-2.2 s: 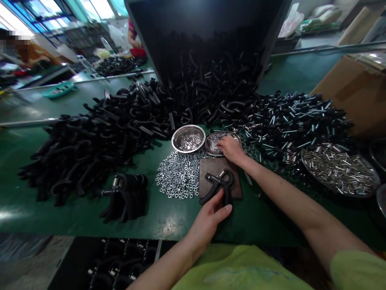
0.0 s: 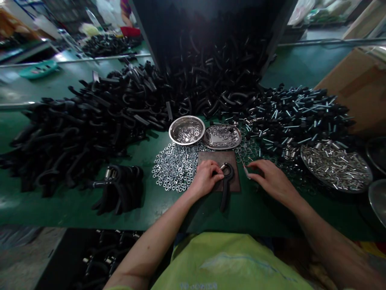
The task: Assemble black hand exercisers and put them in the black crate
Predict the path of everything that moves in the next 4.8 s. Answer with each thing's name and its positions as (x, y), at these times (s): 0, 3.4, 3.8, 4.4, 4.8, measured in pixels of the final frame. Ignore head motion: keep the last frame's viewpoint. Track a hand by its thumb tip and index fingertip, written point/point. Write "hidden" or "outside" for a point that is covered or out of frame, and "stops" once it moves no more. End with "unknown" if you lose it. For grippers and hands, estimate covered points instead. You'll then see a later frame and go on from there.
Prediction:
stack of black hand exercisers: (119, 188) (111, 192) (108, 194) (90, 218) (97, 217)
left hand: (223, 176)/(222, 176) (96, 184)/(108, 193) (97, 177)/(117, 187) (126, 238)/(131, 216) (139, 232)/(141, 207)

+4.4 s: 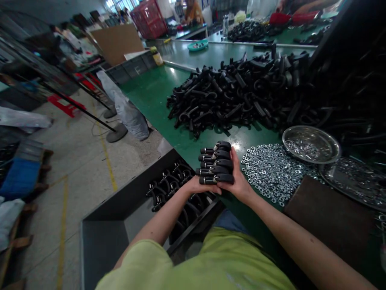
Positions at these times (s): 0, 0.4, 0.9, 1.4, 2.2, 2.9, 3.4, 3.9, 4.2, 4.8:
stack of black hand exercisers: (217, 164) (220, 167) (224, 167) (126, 194) (137, 208) hidden hidden hidden hidden hidden
black exerciser handle: hidden hidden hidden hidden hidden hidden hidden outside outside (273, 162)
left hand: (221, 195)/(224, 181) (229, 199)/(234, 181) (230, 194)/(235, 180) (131, 202)/(130, 198) (141, 203)/(145, 207) (199, 154)/(198, 151) (367, 148)/(366, 140) outside outside (290, 170)/(285, 162)
right hand: (216, 184)/(233, 147) (219, 184)/(238, 151) (220, 183)/(238, 155) (200, 189)/(203, 165) (200, 188)/(200, 168) (207, 199)/(207, 183) (366, 251)/(343, 232) outside outside outside

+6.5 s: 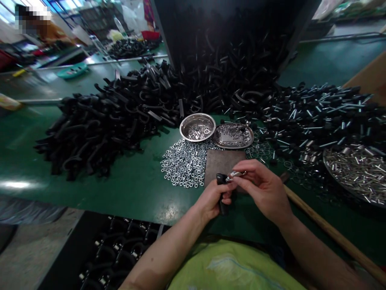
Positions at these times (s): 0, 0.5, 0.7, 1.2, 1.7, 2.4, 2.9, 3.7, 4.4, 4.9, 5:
black exerciser handle: (222, 190) (226, 196) (223, 189) (224, 184) (227, 173) (215, 181) (217, 180) (216, 173) (222, 175) stops
steel spring: (233, 175) (236, 181) (233, 178) (231, 163) (223, 163) (213, 162) (213, 160) (213, 157) (227, 164) (226, 164) hidden
adjusting screw with black knob: hidden hidden hidden hidden hidden (260, 144) (225, 172) (225, 174) hidden hidden hidden
left hand: (238, 186)/(231, 186) (242, 202)/(235, 194) (236, 190)/(231, 190) (222, 162)/(235, 177) (235, 173)/(234, 182) (213, 163)/(218, 173) unknown
right hand: (236, 178)/(234, 173) (246, 166)/(241, 165) (253, 158)/(252, 159) (254, 155)/(254, 144) (238, 179)/(231, 165) (261, 147)/(256, 141) (225, 174)/(229, 177) (225, 165)/(224, 178) (200, 129)/(199, 131) (220, 154)/(219, 156) (223, 164)/(223, 166)

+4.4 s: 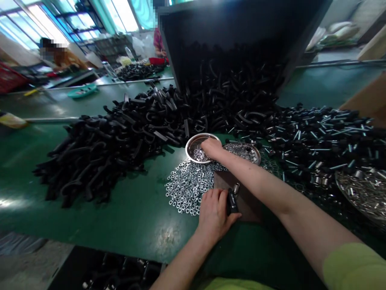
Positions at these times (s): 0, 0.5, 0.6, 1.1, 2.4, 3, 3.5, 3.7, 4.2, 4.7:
black exerciser handle: (232, 202) (230, 201) (230, 202) (229, 203) (230, 207) (236, 208) (234, 205) (234, 204) (235, 205) (251, 205)
steel spring: (236, 189) (235, 188) hidden hidden (230, 184) (241, 192) (243, 194) (242, 193) (243, 194) (254, 189)
wooden-handled hammer: (312, 226) (312, 226) (312, 226) (312, 226) (312, 226) (312, 226) (306, 218) (305, 213) (267, 208) (311, 227)
left hand: (239, 215)/(229, 194) (238, 215)/(229, 195) (238, 215)/(229, 196) (238, 214)/(229, 195) (221, 193)/(231, 195) (246, 223)/(240, 198) (242, 221)/(234, 201) (242, 221)/(234, 201) (242, 222)/(234, 201) (267, 230)/(245, 202)
right hand: (205, 150)/(204, 151) (230, 180)/(229, 182) (233, 190)/(234, 193) (231, 193)/(231, 195) (240, 196)/(241, 198) (249, 199)/(247, 198) (320, 233)/(315, 225) (295, 224)/(279, 204) (279, 223)/(267, 204) (281, 231)/(278, 206)

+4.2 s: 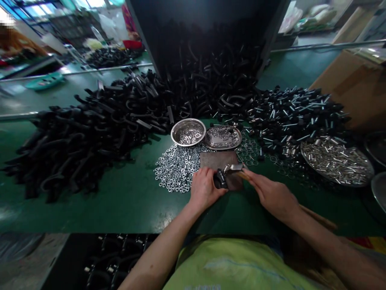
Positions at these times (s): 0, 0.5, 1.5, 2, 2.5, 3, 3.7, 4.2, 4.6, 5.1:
black exerciser handle: (220, 180) (232, 177) (235, 188) (233, 197) (232, 197) (228, 194) stops
black hooked exerciser handle: hidden hidden (105, 144) (212, 182) (212, 183) (210, 185) (207, 188) stops
steel spring: (227, 169) (234, 163) (234, 166) (230, 169) (225, 172) (222, 175) (219, 173) stops
wooden-handled hammer: (242, 173) (276, 183) stops
left hand: (225, 190)/(217, 174) (241, 189)/(225, 172) (85, 136)/(100, 138) (236, 196)/(218, 173) (230, 188)/(215, 166) (227, 196)/(212, 168) (196, 145)/(198, 144) (186, 136)/(186, 135) (188, 137)/(186, 136) (191, 132)/(191, 129)
right hand: (253, 184)/(244, 172) (253, 189)/(251, 170) (236, 171)/(231, 170) (233, 178)/(230, 181) (235, 179)/(232, 178) (217, 180)/(222, 185) (209, 145)/(210, 148) unknown

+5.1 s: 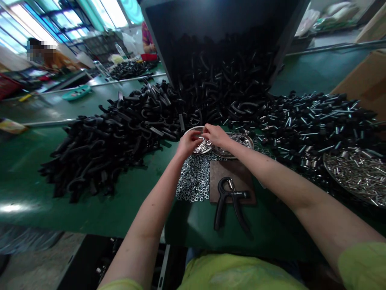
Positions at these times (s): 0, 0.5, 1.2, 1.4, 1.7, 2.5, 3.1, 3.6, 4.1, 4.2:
black hooked exerciser handle: (221, 199) (221, 199) (221, 199) (221, 199) (221, 199) (224, 185) (223, 192) (222, 191) (222, 192) (222, 187)
wooden-handled hammer: (297, 202) (297, 202) (297, 202) (297, 202) (297, 202) (297, 202) (297, 202) (297, 203) (283, 197) (279, 195)
left hand: (202, 141)/(202, 137) (204, 176)/(202, 176) (231, 200)/(227, 199) (227, 198)/(224, 197) (226, 196)/(223, 195) (228, 193)/(229, 193) (226, 202)/(230, 193) (221, 207)/(230, 191) (220, 206)/(229, 191) (224, 204)/(229, 189)
right hand: (203, 135)/(202, 134) (212, 149)/(209, 147) (171, 154)/(169, 154) (195, 148)/(196, 145) (195, 149)/(198, 145) (227, 165)/(222, 166) (226, 182)/(221, 179) (300, 212)/(309, 210) unknown

